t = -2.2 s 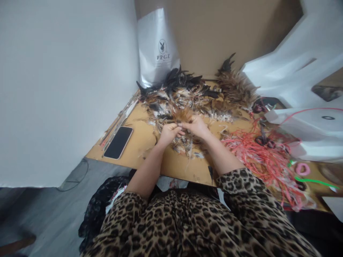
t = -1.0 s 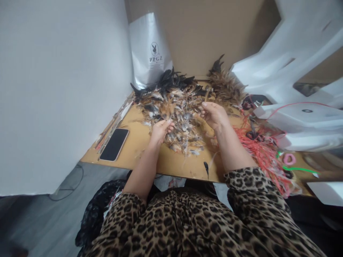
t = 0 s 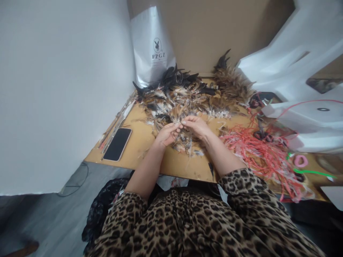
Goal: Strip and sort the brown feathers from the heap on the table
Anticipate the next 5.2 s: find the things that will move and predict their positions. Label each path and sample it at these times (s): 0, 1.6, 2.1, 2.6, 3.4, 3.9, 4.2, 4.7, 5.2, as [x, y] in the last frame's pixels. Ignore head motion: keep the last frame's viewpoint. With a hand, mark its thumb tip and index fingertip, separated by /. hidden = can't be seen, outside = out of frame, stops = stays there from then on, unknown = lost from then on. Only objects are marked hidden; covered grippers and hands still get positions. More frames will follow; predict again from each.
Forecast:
bunch of brown feathers: [176, 115] [176, 113] [176, 112] [176, 113] [180, 117] [180, 118] [174, 114] [183, 119] [183, 117]
single brown feather: [183, 117] [222, 110] [216, 116] hidden hidden hidden hidden hidden hidden
left hand: [179, 124]/[180, 125] [179, 123]/[180, 126] [179, 123]/[180, 125] [179, 123]/[180, 125] [182, 127]/[184, 128] [183, 128]/[183, 130] [177, 123]/[178, 124] [185, 129]/[185, 130] [183, 126]/[182, 130]
right hand: [182, 123]/[182, 122] [225, 113]/[227, 115] [219, 118]/[217, 120] [219, 124]/[220, 125] [188, 125]/[187, 126] [190, 127]/[188, 128] [192, 125]/[190, 127] [187, 129]/[188, 129] [191, 126]/[191, 128]

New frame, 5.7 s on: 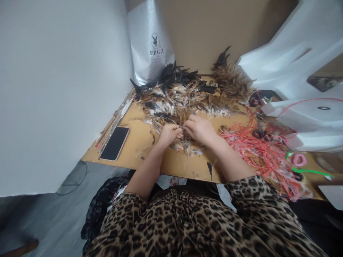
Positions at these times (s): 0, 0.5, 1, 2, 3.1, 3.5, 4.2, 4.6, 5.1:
bunch of brown feathers: [183, 117] [184, 126] [185, 119] [179, 114] [169, 109] [177, 111] stops
left hand: [183, 130]/[183, 133] [190, 138]/[188, 141] [183, 124]/[182, 126] [178, 122]/[179, 123] [173, 119]/[173, 118] [178, 122]/[176, 124] [176, 120]/[178, 119] [177, 121]/[179, 120] [178, 121]/[179, 122]
right hand: [185, 126]/[186, 128] [186, 131]/[187, 131] [186, 126]/[187, 128] [183, 125]/[182, 128] [185, 125]/[183, 126] [189, 118]/[187, 120] [183, 122]/[182, 121] [182, 121]/[182, 124] [180, 124]/[182, 126]

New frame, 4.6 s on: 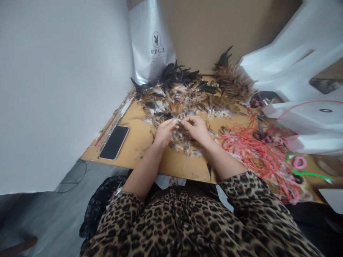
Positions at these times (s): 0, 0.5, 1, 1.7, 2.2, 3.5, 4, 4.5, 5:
bunch of brown feathers: [176, 111] [176, 111] [176, 112] [180, 115] [182, 115] [183, 116] [182, 115] [183, 115] [188, 118]
left hand: [177, 121]/[179, 120] [178, 121]/[179, 122] [177, 121]/[178, 124] [178, 122]/[179, 127] [179, 124]/[180, 124] [181, 125]/[182, 125] [181, 124]/[182, 124] [181, 125]/[182, 124] [186, 130]/[187, 130]
right hand: [182, 122]/[182, 124] [180, 124]/[182, 126] [179, 124]/[182, 126] [182, 126]/[184, 127] [182, 129]/[183, 130] [183, 126]/[184, 128] [186, 125]/[186, 127] [184, 122]/[186, 123] [185, 124]/[189, 128]

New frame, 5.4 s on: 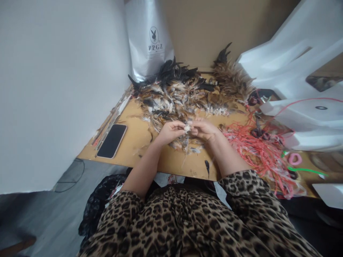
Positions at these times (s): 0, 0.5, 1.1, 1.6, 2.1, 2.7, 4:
bunch of brown feathers: [187, 118] [184, 118] [184, 119] [182, 119] stops
left hand: [187, 133]/[187, 128] [182, 127]/[180, 130] [182, 123]/[184, 125] [184, 124]/[185, 128] [185, 129]/[184, 126] [183, 126]/[181, 126] [182, 128]/[181, 125]
right hand: [189, 123]/[194, 127] [186, 125]/[192, 129] [186, 124]/[190, 128] [186, 121]/[187, 123] [186, 119]/[187, 122] [187, 123]/[185, 121] [184, 126]/[178, 124]

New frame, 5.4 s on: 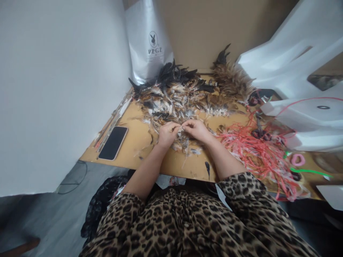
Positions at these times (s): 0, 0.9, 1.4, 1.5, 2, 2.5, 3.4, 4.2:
right hand: [184, 128]/[182, 128] [190, 124]/[188, 125] [185, 127]/[183, 125] [186, 124]/[186, 122] [185, 125]/[188, 126] [184, 127]/[186, 128] stops

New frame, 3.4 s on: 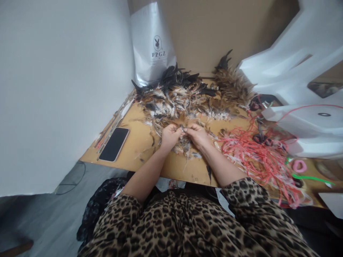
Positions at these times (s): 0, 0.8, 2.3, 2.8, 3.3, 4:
bunch of brown feathers: [182, 121] [181, 121] [229, 106] [221, 107] stops
left hand: [184, 128]/[180, 130] [183, 127]/[180, 130] [182, 127]/[182, 127] [179, 125]/[180, 125] [169, 119]/[170, 119] [173, 121]/[174, 121]
right hand: [184, 129]/[187, 130] [184, 129]/[187, 130] [239, 110]/[241, 113] [236, 114]/[237, 117] unknown

